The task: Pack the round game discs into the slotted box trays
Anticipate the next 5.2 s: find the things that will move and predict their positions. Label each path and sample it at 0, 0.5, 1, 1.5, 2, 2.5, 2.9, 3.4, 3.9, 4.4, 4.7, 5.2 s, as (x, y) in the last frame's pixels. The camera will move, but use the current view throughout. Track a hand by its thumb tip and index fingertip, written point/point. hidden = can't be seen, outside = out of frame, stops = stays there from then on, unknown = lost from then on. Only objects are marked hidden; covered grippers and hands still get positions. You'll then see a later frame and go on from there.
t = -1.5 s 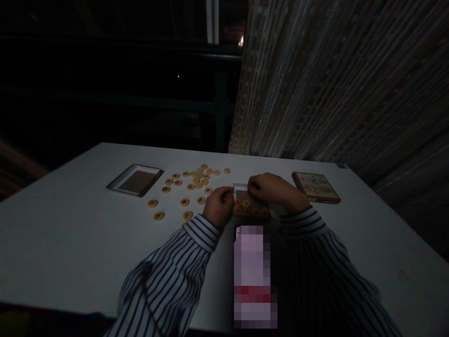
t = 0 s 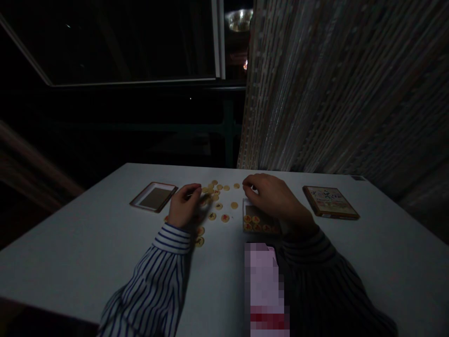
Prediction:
round yellow game disc with red character: (200, 230) (200, 230) (202, 227) (203, 224) (205, 220) (213, 218) (220, 212) (224, 212) (226, 212) (228, 206) stops
left hand: (203, 188)/(202, 185) (204, 204)/(203, 200) (207, 230)/(206, 223) (206, 231)/(204, 227) (207, 224)/(208, 222) (216, 220)/(219, 218) (223, 214)/(222, 207) (228, 216)/(224, 206) (230, 217)/(226, 207) (231, 214)/(225, 205) (229, 211)/(226, 204) (227, 209)/(225, 203)
right hand: (247, 186)/(244, 187) (245, 189)/(243, 189) (243, 192)/(241, 191) (241, 193)/(240, 192) (240, 194)/(240, 193) (240, 193)/(240, 193) (240, 195)/(240, 195) (236, 205)/(234, 206) (233, 209)/(228, 210) (234, 204)/(229, 204) (236, 203)/(228, 203) (234, 205)/(227, 201)

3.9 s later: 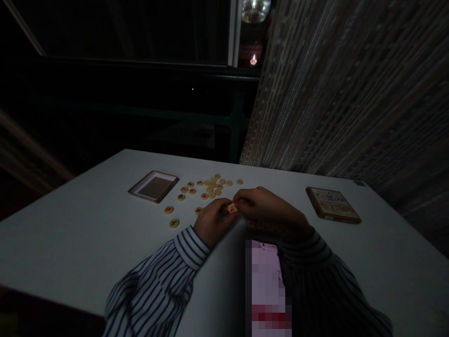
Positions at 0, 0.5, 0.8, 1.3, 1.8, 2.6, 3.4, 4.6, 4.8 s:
left hand: (235, 213)/(231, 203) (237, 209)/(231, 200) (236, 206)/(231, 200) (234, 205)/(231, 199) (236, 207)/(231, 199) (232, 203)/(229, 199) (230, 201)/(230, 196) (230, 200)/(232, 197) (234, 203)/(233, 200)

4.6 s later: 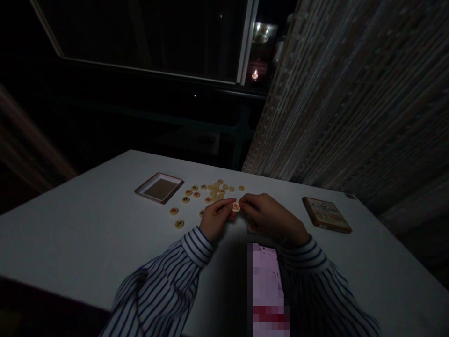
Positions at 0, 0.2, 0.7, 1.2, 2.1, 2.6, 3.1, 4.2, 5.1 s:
round yellow game disc with red character: (236, 207) (240, 208) (256, 219) (270, 214) (272, 217) (269, 218) (266, 220) stops
left hand: (235, 204)/(236, 201) (239, 207)/(238, 204) (257, 219)/(255, 215) (270, 213)/(268, 209) (251, 214)/(250, 212) stops
right hand: (242, 206)/(237, 209) (242, 216)/(237, 206) (258, 227)/(253, 217) (273, 221)/(271, 209) (273, 221)/(270, 215) (270, 220)/(267, 217) (269, 222)/(267, 221) (272, 224)/(266, 225) (273, 224)/(268, 224)

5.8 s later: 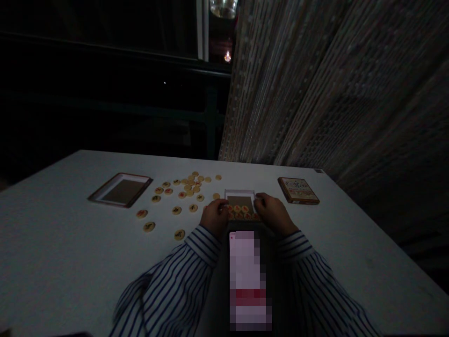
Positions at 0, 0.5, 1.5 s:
right hand: (257, 200)/(256, 196) (257, 200)/(255, 197) (250, 210)/(243, 206)

